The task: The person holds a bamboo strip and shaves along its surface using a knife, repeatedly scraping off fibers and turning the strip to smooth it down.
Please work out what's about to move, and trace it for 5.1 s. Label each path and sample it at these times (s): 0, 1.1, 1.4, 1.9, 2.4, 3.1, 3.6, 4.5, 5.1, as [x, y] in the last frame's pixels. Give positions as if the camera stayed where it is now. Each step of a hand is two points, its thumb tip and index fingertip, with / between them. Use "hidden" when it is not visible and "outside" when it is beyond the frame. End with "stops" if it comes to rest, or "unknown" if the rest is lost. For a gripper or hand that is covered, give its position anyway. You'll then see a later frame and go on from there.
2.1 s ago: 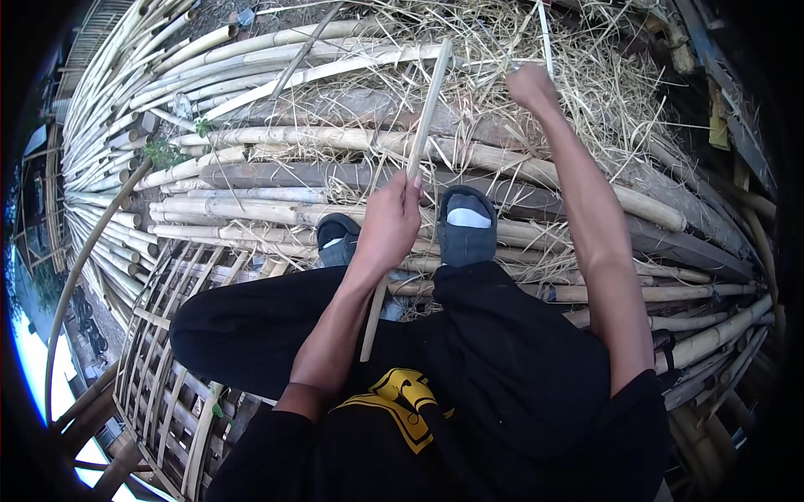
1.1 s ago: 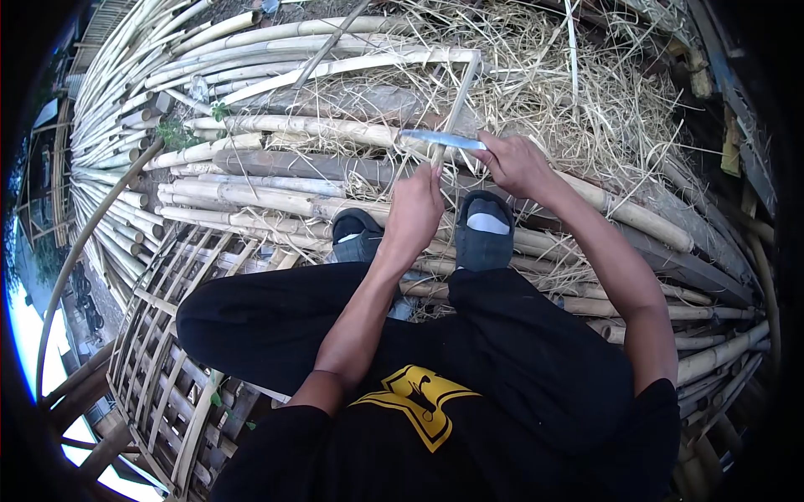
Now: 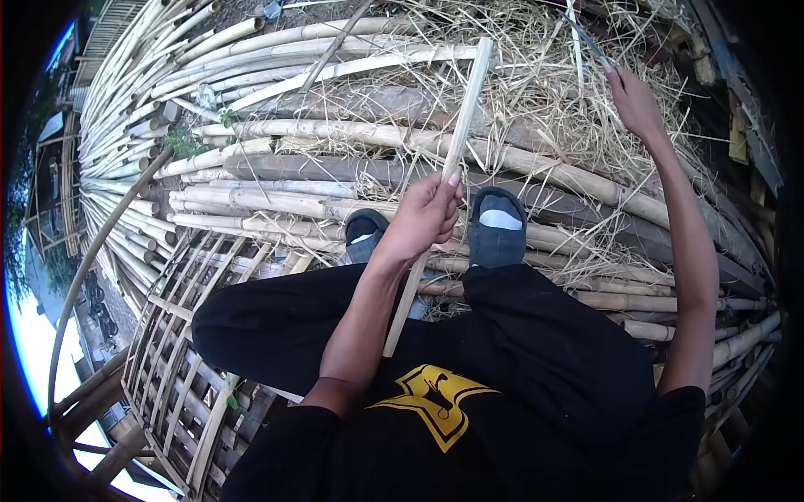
flat bamboo strip: [447, 178] [458, 180] [452, 183] [453, 186] [451, 190] [437, 183] [445, 188] [455, 199] [454, 208]
knife with black handle: [604, 61] [479, 132] [480, 159] [586, 58] [481, 155] [582, 44] [477, 154] [598, 65] [481, 167]
left hand: [459, 177]/[463, 198] [457, 159]/[474, 173] [457, 168]/[469, 182] [457, 172]/[473, 182] [469, 178]/[475, 184] [452, 165]/[460, 164] [467, 168]/[469, 169] [471, 179]/[479, 173] [475, 186]/[479, 185]
right hand: [600, 65]/[608, 85] [501, 139]/[518, 154] [497, 165]/[514, 170] [589, 73]/[598, 100] [498, 163]/[515, 168] [585, 56]/[595, 84] [492, 166]/[506, 173] [594, 74]/[600, 96] [498, 171]/[511, 177]

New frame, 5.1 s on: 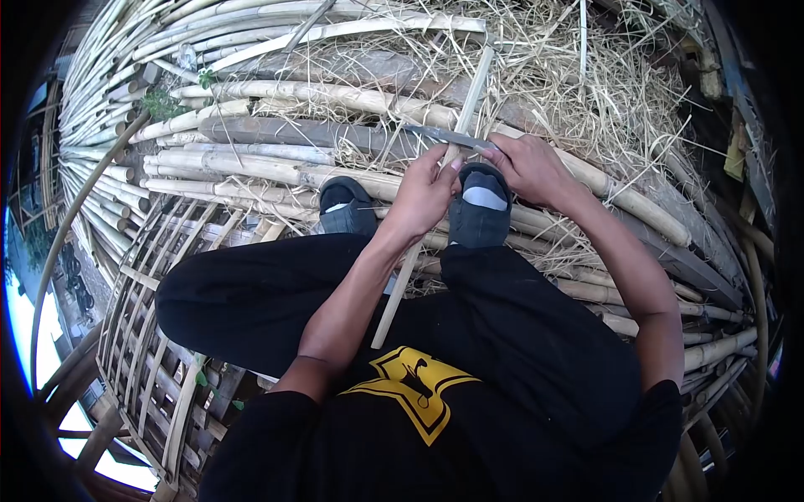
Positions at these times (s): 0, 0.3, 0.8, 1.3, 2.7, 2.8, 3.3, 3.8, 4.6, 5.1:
knife with black handle: [471, 142] [604, 72] [475, 130] [557, 70] [475, 129] [475, 130] [464, 144] [465, 137] [595, 78] [479, 139]
left hand: [463, 161]/[468, 160] [462, 165]/[468, 165] [458, 141]/[464, 136] [462, 160]/[464, 152] [457, 144]/[460, 142] [462, 145]/[463, 143] [460, 135]/[453, 160] [464, 139]/[455, 154] [472, 164]/[473, 167] [464, 150]/[462, 163]
right hand: [489, 148]/[502, 155] [602, 80]/[606, 100] [491, 142]/[507, 154] [566, 85]/[573, 105] [496, 145]/[509, 135] [498, 145]/[512, 134] [491, 163]/[505, 156] [491, 158]/[504, 153] [593, 88]/[601, 112] [493, 148]/[514, 158]

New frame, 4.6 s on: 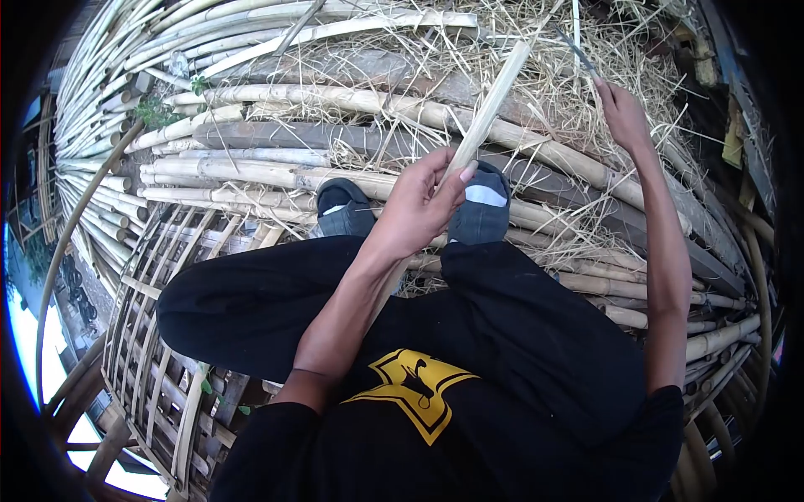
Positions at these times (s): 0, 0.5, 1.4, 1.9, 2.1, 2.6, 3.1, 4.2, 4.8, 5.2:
flat bamboo strip: [447, 182] [435, 173] [433, 173] [435, 175] [435, 175] [426, 170] [432, 184] [438, 180] [438, 186] [429, 193]
knife with black handle: [590, 70] [475, 136] [469, 139] [530, 85] [467, 151] [561, 74] [586, 70] [496, 118] [541, 87] [500, 87]
left hand: [468, 162]/[470, 165] [460, 148]/[459, 161] [454, 156]/[451, 169] [456, 158]/[453, 170] [452, 160]/[450, 167] [446, 152]/[444, 159] [446, 166]/[442, 171] [459, 150]/[466, 170] [452, 151]/[458, 165] [444, 156]/[446, 169]
right hand: [589, 80]/[598, 104] [490, 145]/[511, 153] [487, 144]/[509, 155] [548, 102]/[560, 129] [484, 157]/[506, 162] [570, 94]/[578, 121] [585, 77]/[593, 104] [522, 125]/[538, 150] [556, 102]/[566, 133] [531, 96]/[543, 116]

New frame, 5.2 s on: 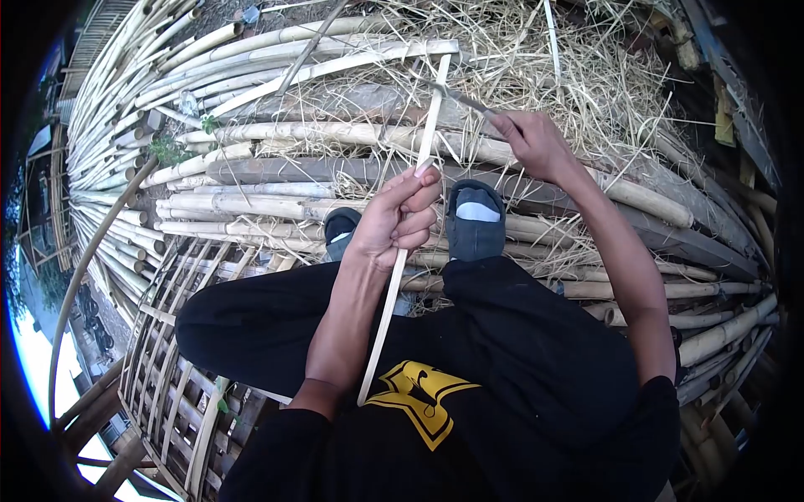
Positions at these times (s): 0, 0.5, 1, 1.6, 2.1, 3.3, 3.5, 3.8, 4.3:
flat bamboo strip: [412, 211] [419, 206] [435, 194] [417, 186] [422, 180] [409, 189] [387, 176] [425, 184] [437, 175]
knife with black handle: [477, 107] [488, 115] [505, 89] [460, 148] [559, 76] [482, 127] [615, 90] [538, 89] [518, 84]
left hand: [423, 177]/[426, 188] [432, 170]/[445, 184] [444, 179]/[454, 196] [425, 169]/[433, 187] [428, 168]/[436, 187] [414, 179]/[409, 185] [395, 171]/[390, 179] [434, 179]/[434, 191] [456, 163]/[456, 167]
right hand: [505, 111]/[522, 129] [495, 120]/[498, 150] [490, 100]/[492, 122] [473, 159]/[493, 168] [559, 93]/[566, 115] [507, 128]/[525, 147] [608, 92]/[617, 115] [530, 90]/[529, 114] [503, 88]/[506, 109]

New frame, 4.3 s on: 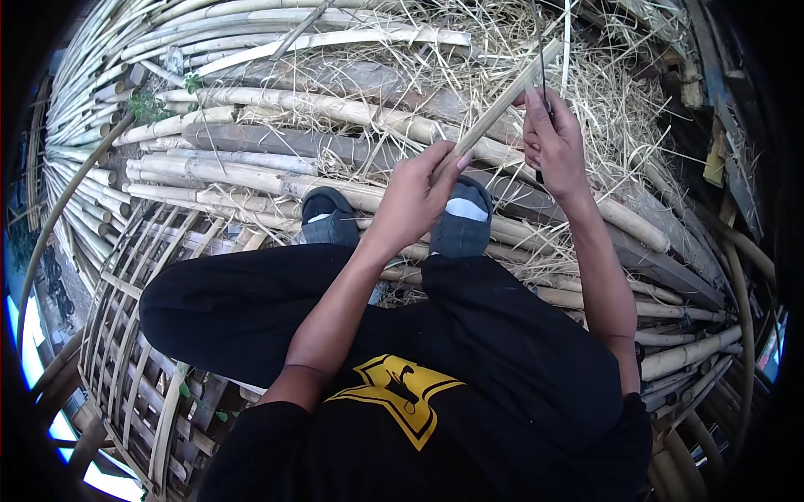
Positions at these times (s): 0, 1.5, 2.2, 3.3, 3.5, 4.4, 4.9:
flat bamboo strip: [442, 169] [420, 162] [421, 154] [417, 162] [413, 153] [409, 155] [356, 172]
knife with black handle: [544, 94] [480, 126] [499, 98] [503, 99] [620, 92] [644, 87] [511, 127]
left hand: [464, 160]/[461, 164] [437, 137]/[445, 137] [440, 139]/[447, 134] [431, 150]/[428, 136] [424, 150]/[422, 135] [423, 152]/[421, 136] [425, 164]/[417, 148]
right hand: [529, 95]/[525, 116] [495, 136]/[509, 148] [519, 115]/[535, 140] [529, 106]/[543, 132] [618, 95]/[620, 123] [639, 93]/[630, 119] [519, 146]/[518, 134]

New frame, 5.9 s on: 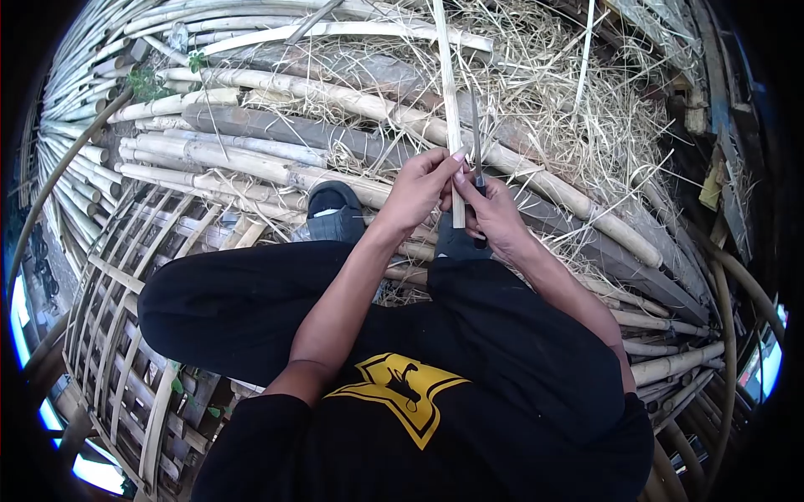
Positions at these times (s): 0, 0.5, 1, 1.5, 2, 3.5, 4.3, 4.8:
flat bamboo strip: [448, 82] [482, 82] [477, 88] [499, 94] [484, 93] [503, 92] [488, 97] [483, 83]
knife with black handle: [477, 163] [471, 155] [474, 154] [517, 131] [472, 154] [521, 113] [512, 128] [506, 134]
left hand: [460, 154]/[467, 171] [444, 147]/[457, 164] [446, 147]/[458, 166] [462, 157]/[468, 176] [452, 150]/[463, 168] [462, 156]/[472, 178] [476, 208]/[462, 191] [470, 166]/[477, 168]
right hand: [461, 173]/[449, 191] [484, 169]/[491, 184] [485, 169]/[497, 181] [522, 141]/[530, 148] [487, 169]/[498, 186] [532, 127]/[538, 142] [530, 139]/[532, 153] [527, 149]/[531, 167]

